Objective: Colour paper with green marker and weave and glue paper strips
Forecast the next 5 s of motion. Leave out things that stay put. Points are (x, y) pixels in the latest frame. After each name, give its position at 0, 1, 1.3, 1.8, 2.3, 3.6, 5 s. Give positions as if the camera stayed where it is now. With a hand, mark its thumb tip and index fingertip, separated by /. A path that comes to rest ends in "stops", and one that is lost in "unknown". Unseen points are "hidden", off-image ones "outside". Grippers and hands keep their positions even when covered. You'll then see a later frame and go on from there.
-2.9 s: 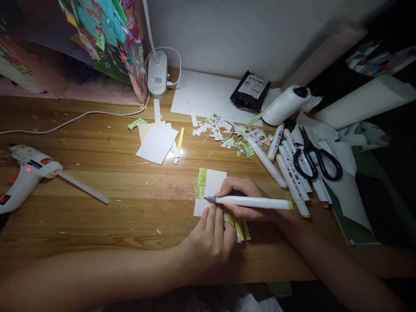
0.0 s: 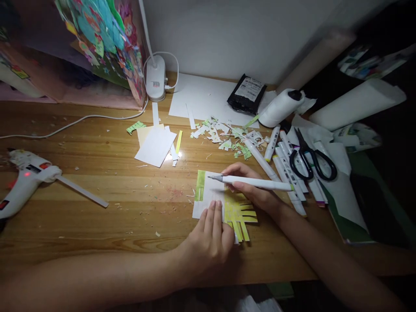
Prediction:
white marker with green ends: (251, 182) (299, 265) (328, 274) (289, 219) outside (258, 185) (249, 204)
left hand: (230, 237)/(223, 226) (244, 260)/(261, 241) (236, 224)/(235, 202) (262, 244)/(248, 247) (196, 218)/(191, 211) (205, 216)/(216, 201) (211, 221)/(214, 206)
right hand: (232, 184)/(224, 175) (231, 261)/(223, 249) (278, 250)/(247, 221) (290, 267)/(285, 197) (403, 192)/(382, 188) (222, 186)/(223, 181) (215, 196)/(220, 195)

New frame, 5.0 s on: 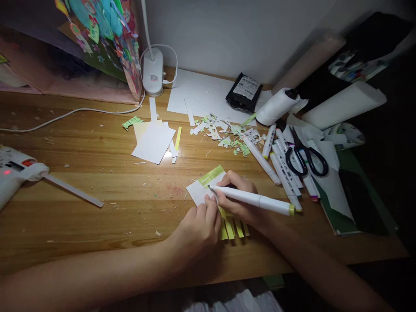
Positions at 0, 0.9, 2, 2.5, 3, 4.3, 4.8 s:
white marker with green ends: (252, 199) (296, 202) (345, 204) (262, 178) stops
white card with green colouring: (206, 186) (214, 185) (222, 189) (193, 161) (190, 159) stops
yellow woven paper mat: (230, 224) (230, 224) (230, 224) (230, 224) (231, 207) (229, 204) (234, 210)
left hand: (213, 218)/(216, 203) (211, 203)/(210, 205) (224, 204)/(220, 177) (195, 165)/(184, 160) (245, 298)/(258, 257) (245, 290)/(256, 253) outside
right hand: (216, 193)/(222, 192) (247, 200)/(252, 196) (324, 195)/(272, 172) (268, 174)/(248, 168) (249, 223)/(242, 218) (246, 220)/(239, 217) (254, 282)/(248, 300)

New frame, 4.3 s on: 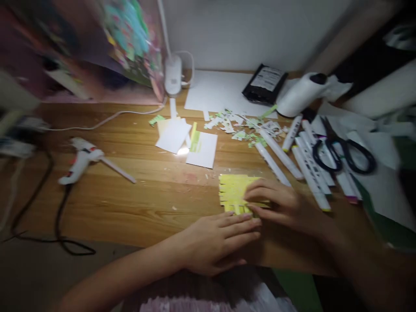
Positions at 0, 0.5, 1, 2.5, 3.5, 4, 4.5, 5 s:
white hot glue gun: (83, 156) (80, 157) (195, 183) (311, 244) (297, 233) (280, 220) (278, 222) (280, 228)
left hand: (245, 264)/(260, 236) (70, 178)/(70, 180) (177, 234)/(173, 239) (276, 298)/(274, 269) (227, 199)/(226, 203) stops
right hand: (252, 206)/(245, 203) (250, 254)/(240, 261) outside/(204, 252) (287, 251)/(264, 241) (281, 249)/(282, 259) (269, 234)/(273, 250) (267, 238)/(276, 258) (266, 243)/(270, 259)

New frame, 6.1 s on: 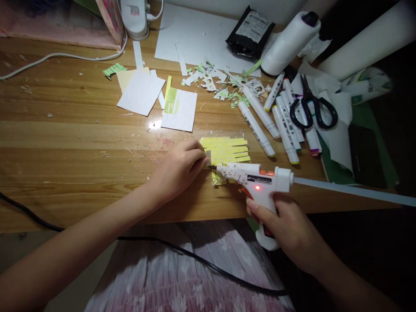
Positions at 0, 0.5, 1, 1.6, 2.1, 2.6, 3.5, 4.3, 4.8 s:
yellow woven paper mat: (224, 155) (225, 156) (228, 156) (228, 156) (230, 154) (228, 153) (227, 155) (230, 153) (232, 151)
white hot glue gun: (260, 185) (276, 194) (291, 192) (310, 191) (314, 194) (274, 186) (270, 184) (341, 200) (335, 195)
left hand: (209, 159)/(208, 164) (210, 164)/(207, 168) (207, 186)/(212, 174) (218, 187)/(208, 179) (224, 166)/(212, 166) (217, 150)/(208, 155) (219, 153)/(210, 157) (224, 184)/(216, 180) (236, 179)/(228, 168)
right hand: (246, 198)/(253, 216) (261, 205)/(254, 216) unknown

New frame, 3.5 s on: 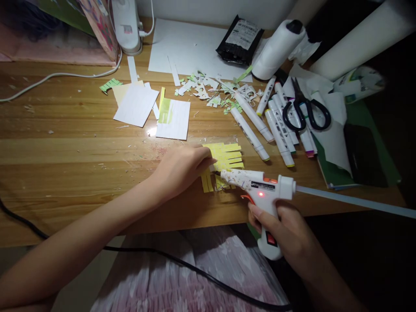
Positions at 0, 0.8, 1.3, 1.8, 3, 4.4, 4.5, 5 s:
yellow woven paper mat: (220, 163) (220, 161) (222, 159) (225, 162) (223, 161) (223, 155) (224, 155) (222, 168)
white hot glue gun: (263, 191) (331, 205) (324, 201) (292, 200) hidden (324, 205) (325, 204) (335, 205)
left hand: (213, 161)/(205, 165) (218, 192)/(211, 187) (230, 186)/(223, 174) (222, 157)/(217, 160) (227, 171)/(220, 173) (232, 177)/(233, 181) (236, 180)/(231, 181) (228, 164)/(229, 164)
right hand: (248, 204)/(250, 218) (301, 213)/(287, 212) (297, 206)/(282, 208) (275, 211)/(265, 208) unknown

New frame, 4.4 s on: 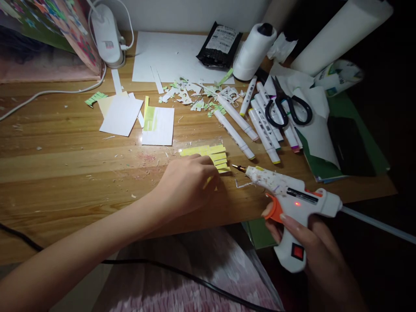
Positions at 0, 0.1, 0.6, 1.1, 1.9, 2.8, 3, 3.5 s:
yellow woven paper mat: (207, 159) (207, 158) (208, 171) (208, 171) (208, 158) (210, 170) stops
white hot glue gun: (299, 201) (300, 201) (309, 201) (309, 203) (321, 207) (262, 195) stops
left hand: (215, 180)/(218, 183) (219, 182)/(216, 184) (212, 167)/(215, 166) (213, 166)/(218, 165) (224, 184)/(212, 177) (213, 165)/(214, 171) (214, 164)/(213, 171) (217, 164)/(215, 171)
right hand: (277, 211)/(273, 219) (277, 211)/(271, 215) (282, 209)/(274, 211) (282, 211)/(273, 212) (291, 214)/(278, 213) (250, 205)/(245, 212) (249, 205)/(250, 220) (249, 206)/(245, 214)

